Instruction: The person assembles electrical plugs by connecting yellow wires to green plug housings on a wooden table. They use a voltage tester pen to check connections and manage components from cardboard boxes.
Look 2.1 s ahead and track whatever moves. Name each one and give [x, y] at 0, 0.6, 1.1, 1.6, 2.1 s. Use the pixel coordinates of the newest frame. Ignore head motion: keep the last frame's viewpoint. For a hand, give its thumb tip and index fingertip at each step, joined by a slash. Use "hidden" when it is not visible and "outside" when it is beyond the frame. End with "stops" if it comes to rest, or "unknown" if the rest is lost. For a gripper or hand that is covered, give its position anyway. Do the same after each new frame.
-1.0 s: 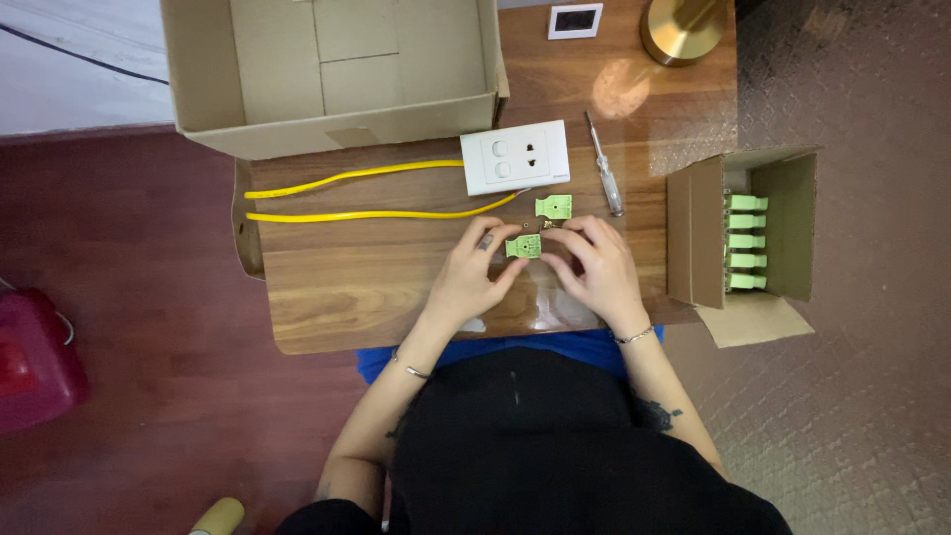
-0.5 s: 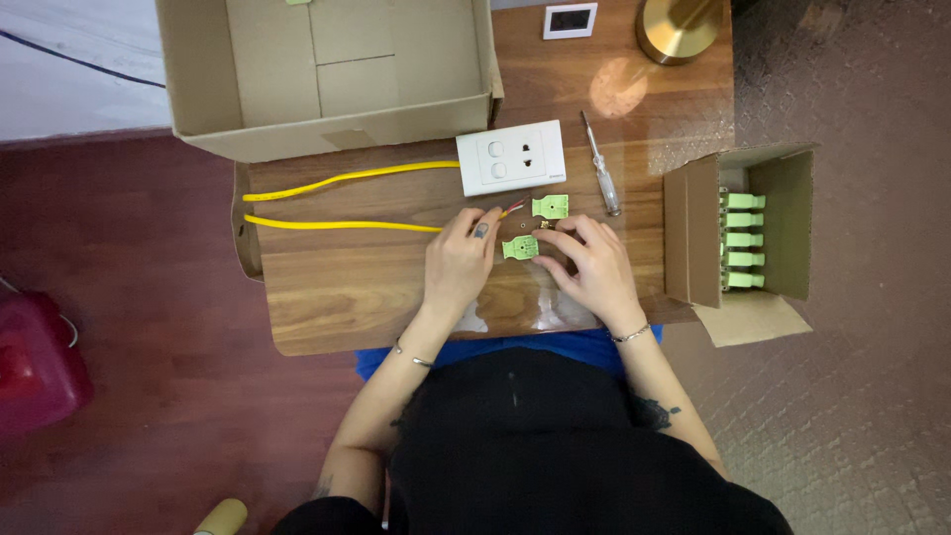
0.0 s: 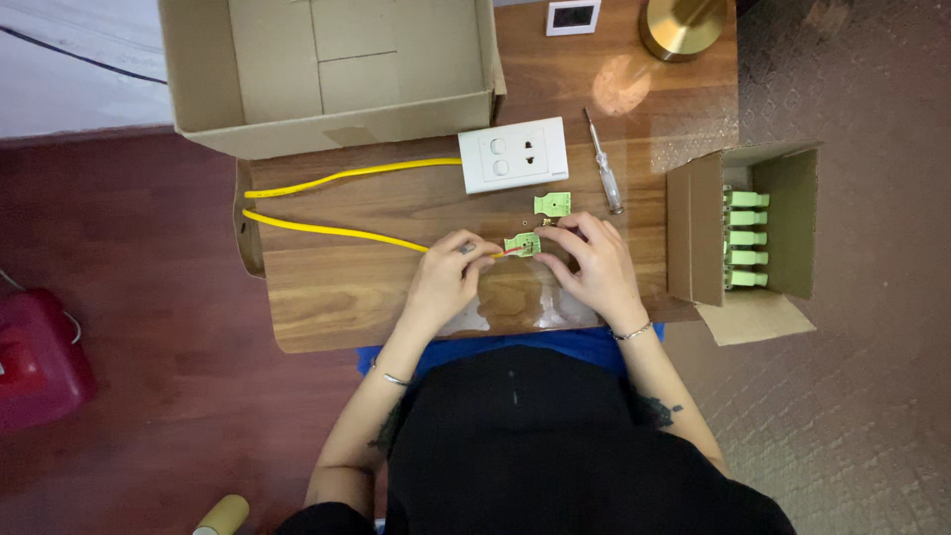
right hand: [539, 254]/[539, 232] [538, 254]/[539, 232] [538, 253]/[538, 232] [557, 240]/[558, 237] [556, 249]/[543, 252]

